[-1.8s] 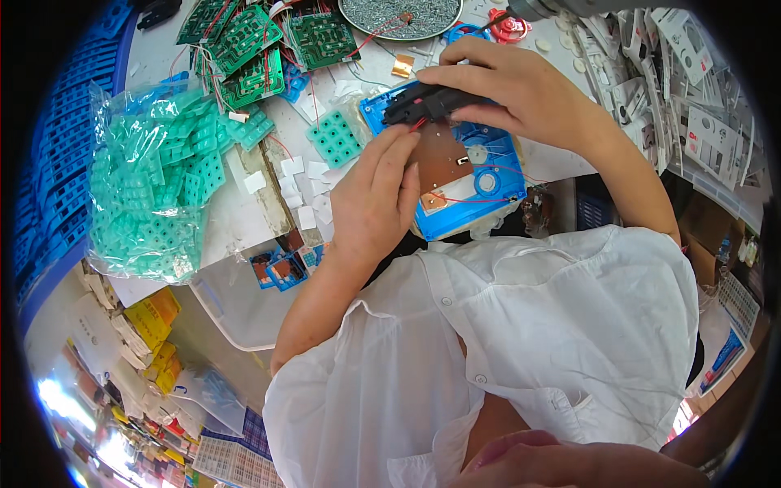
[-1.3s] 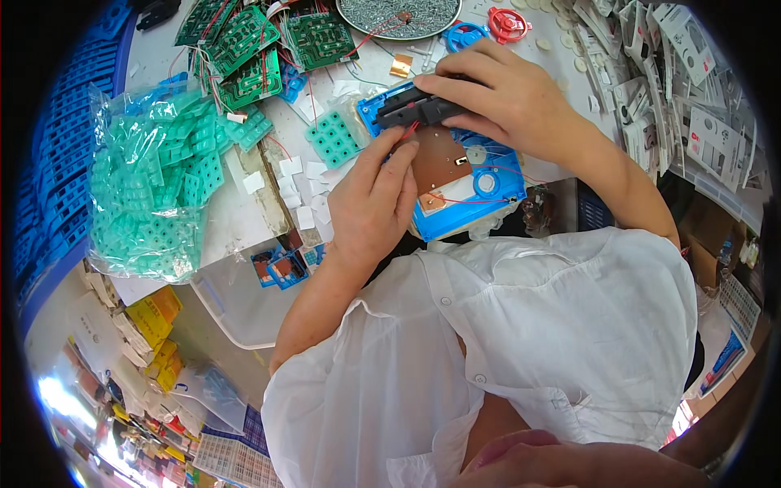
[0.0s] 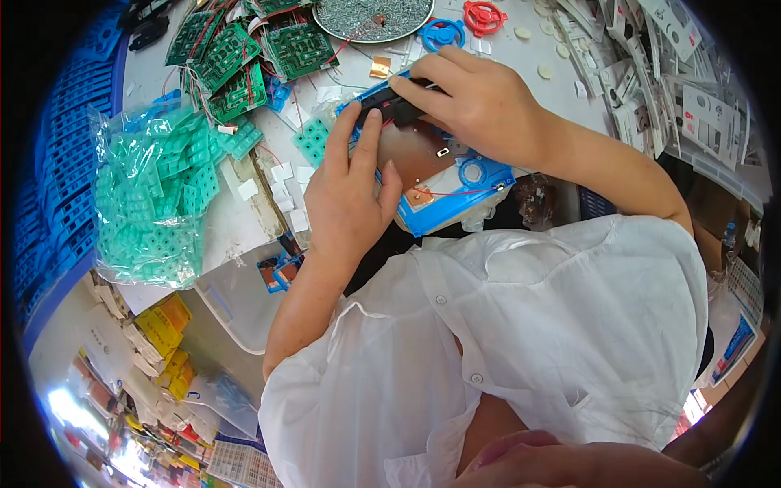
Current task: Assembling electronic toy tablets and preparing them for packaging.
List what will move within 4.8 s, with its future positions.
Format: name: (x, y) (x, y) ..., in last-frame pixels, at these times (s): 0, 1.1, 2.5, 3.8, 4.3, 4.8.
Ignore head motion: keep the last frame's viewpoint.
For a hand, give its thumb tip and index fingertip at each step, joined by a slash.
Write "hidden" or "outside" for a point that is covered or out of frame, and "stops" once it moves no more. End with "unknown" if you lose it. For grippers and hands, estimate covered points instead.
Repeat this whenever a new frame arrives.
black plastic slot housing: (398, 101) (397, 98) (421, 96) (225, 328) hidden hidden
blue toy panel with brown circuit board and wires: (427, 159) (427, 159) (447, 139) (273, 344) (303, 264) hidden
gray electric screwdriver: hidden (601, 4) (637, 39) hidden hidden hidden
left hand: (381, 161)/(374, 110) outside/(350, 0) (431, 109)/(421, 91) (238, 336)/(204, 296) (329, 280)/(319, 269) (440, 231)/(452, 163)

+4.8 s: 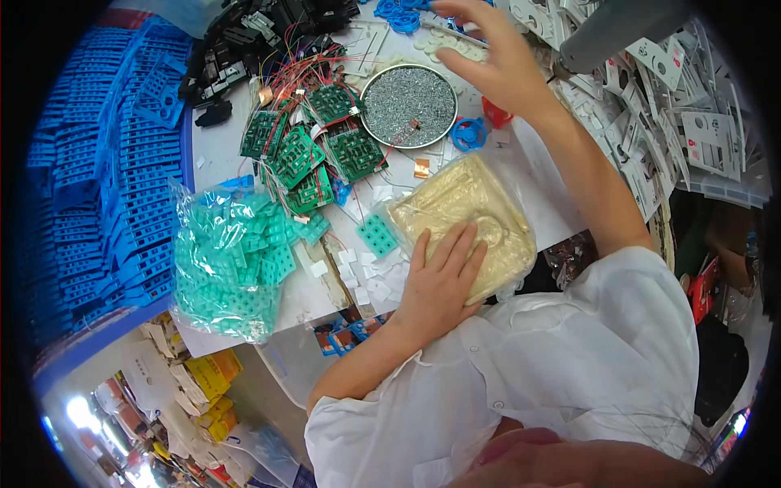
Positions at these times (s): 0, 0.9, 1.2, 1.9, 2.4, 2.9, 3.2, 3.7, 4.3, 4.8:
blue plastic wheel knob: hidden hidden hidden (389, 173) (490, 255) (481, 225) stops
white printed faceplate: hidden hidden hidden hidden hidden hidden hidden hidden (578, 145) (487, 280)
right hand: (439, 49)/(438, 4) (391, 7)/(389, 9) (379, 15)/outside (397, 188)/(376, 143) (500, 240)/(499, 231) (488, 220)/(492, 211) (560, 150)/(557, 134) (569, 105)/(572, 93) (641, 135)/(622, 110) (576, 259)/(525, 189)

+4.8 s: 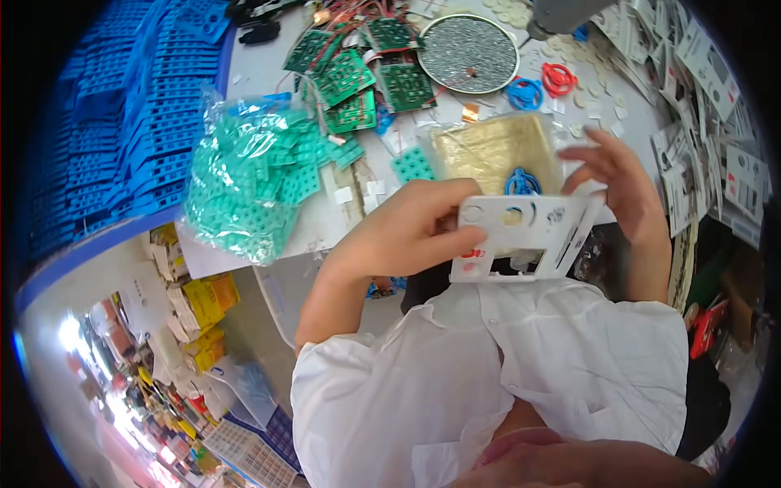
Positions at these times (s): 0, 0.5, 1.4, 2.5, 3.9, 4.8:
white printed faceplate: (522, 237) (536, 219) (530, 200) (498, 183) (454, 193) (475, 201)
blue toy panel with empty keypad grid: (199, 18) (199, 18) (160, 41) (456, 181) (472, 272) (456, 185)
left hand: (481, 231)/(482, 216) (253, 101)/(257, 89) (135, 49)/(121, 57) (392, 162)/(414, 138) (412, 194)/(449, 211) (442, 228)/(428, 191)
right hand: (615, 237)/(574, 158) (586, 224)/(562, 186) (581, 207)/(564, 176) (565, 154)/(534, 142) (485, 126)/(472, 137) (530, 209)/(540, 159)

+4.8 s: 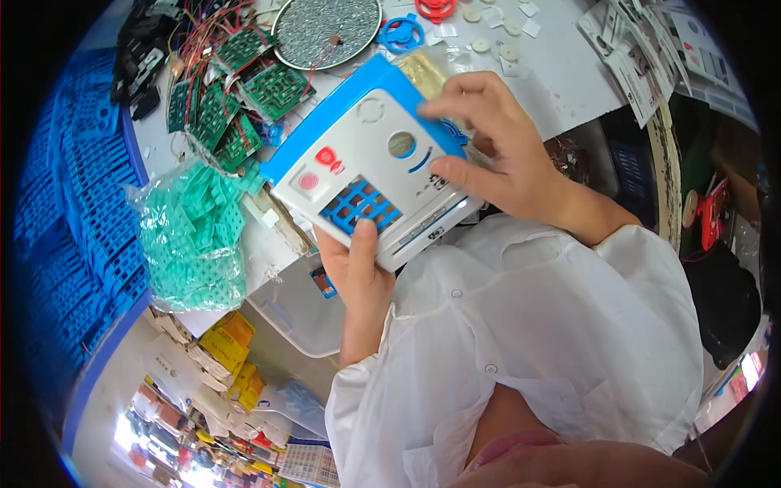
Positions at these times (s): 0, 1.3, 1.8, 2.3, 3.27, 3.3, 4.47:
white printed faceplate: (378, 181) (363, 234) (366, 238) (367, 237) (372, 194) (370, 189) (347, 193)
blue toy panel with empty keypad grid: (366, 165) (370, 192) (374, 197) (372, 195) (365, 177) (364, 172) (350, 176)
left hand: (357, 223)/(337, 185) (363, 262)/(333, 222) (375, 261)/(340, 216) (372, 265)/(344, 229) (345, 249)/(315, 215) (344, 248)/(312, 213) (317, 234)/(272, 195)
right hand: (441, 165)/(430, 104) (423, 230)/(401, 160) (427, 240)/(406, 166) (428, 233)/(408, 166) (425, 185)/(402, 132) (424, 181)/(402, 130) (430, 228)/(380, 133)

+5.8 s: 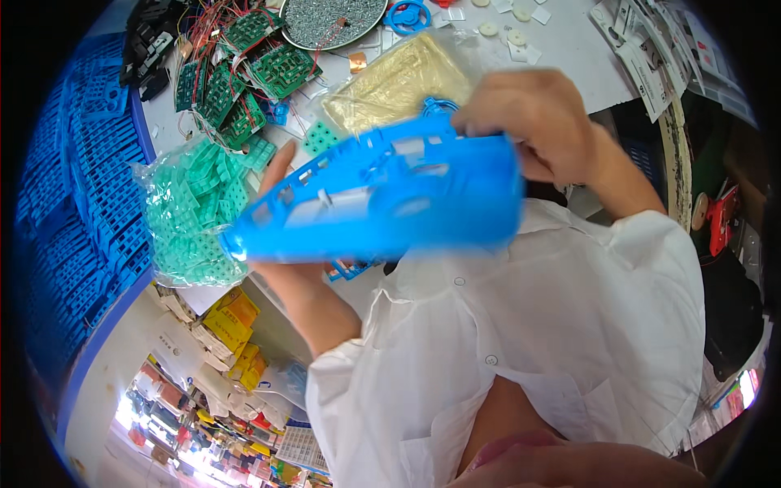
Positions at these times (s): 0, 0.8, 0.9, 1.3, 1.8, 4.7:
white printed faceplate: (348, 205) (411, 115) (409, 110) (409, 114) (403, 108) (403, 108)
blue toy panel with empty keypad grid: (384, 195) (420, 119) (417, 114) (417, 121) (415, 114) (415, 114)
left hand: (300, 182)/(285, 151) (381, 148)/(358, 107) (380, 144)/(357, 105) (395, 160)/(378, 120) (418, 171)/(415, 131) outside
right hand: (475, 160)/(454, 116) (461, 122)/(444, 70) (455, 116)/(444, 69) (465, 132)/(443, 79) (489, 52)/(482, 34) outside

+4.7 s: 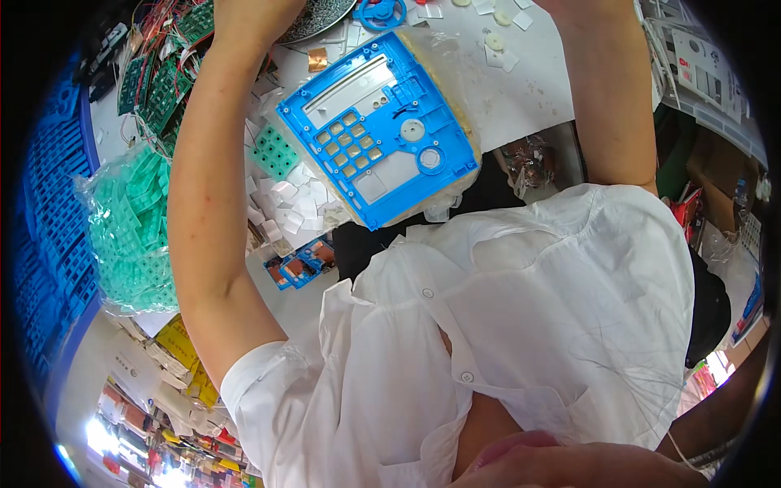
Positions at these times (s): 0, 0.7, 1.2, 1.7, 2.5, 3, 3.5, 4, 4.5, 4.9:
gray electric screwdriver: hidden (642, 128) (609, 144) (596, 91) (567, 83) (557, 100) (539, 134) (516, 127) (515, 126) (527, 133)
left hand: outside (420, 165)/(424, 159) (426, 172)/(420, 167) (434, 197)/(413, 143) (432, 189)/(413, 141) (436, 188)/(414, 142) (437, 191)/(420, 145) (420, 191)/(419, 146) (408, 192)/(415, 151) (409, 189)/(412, 157)

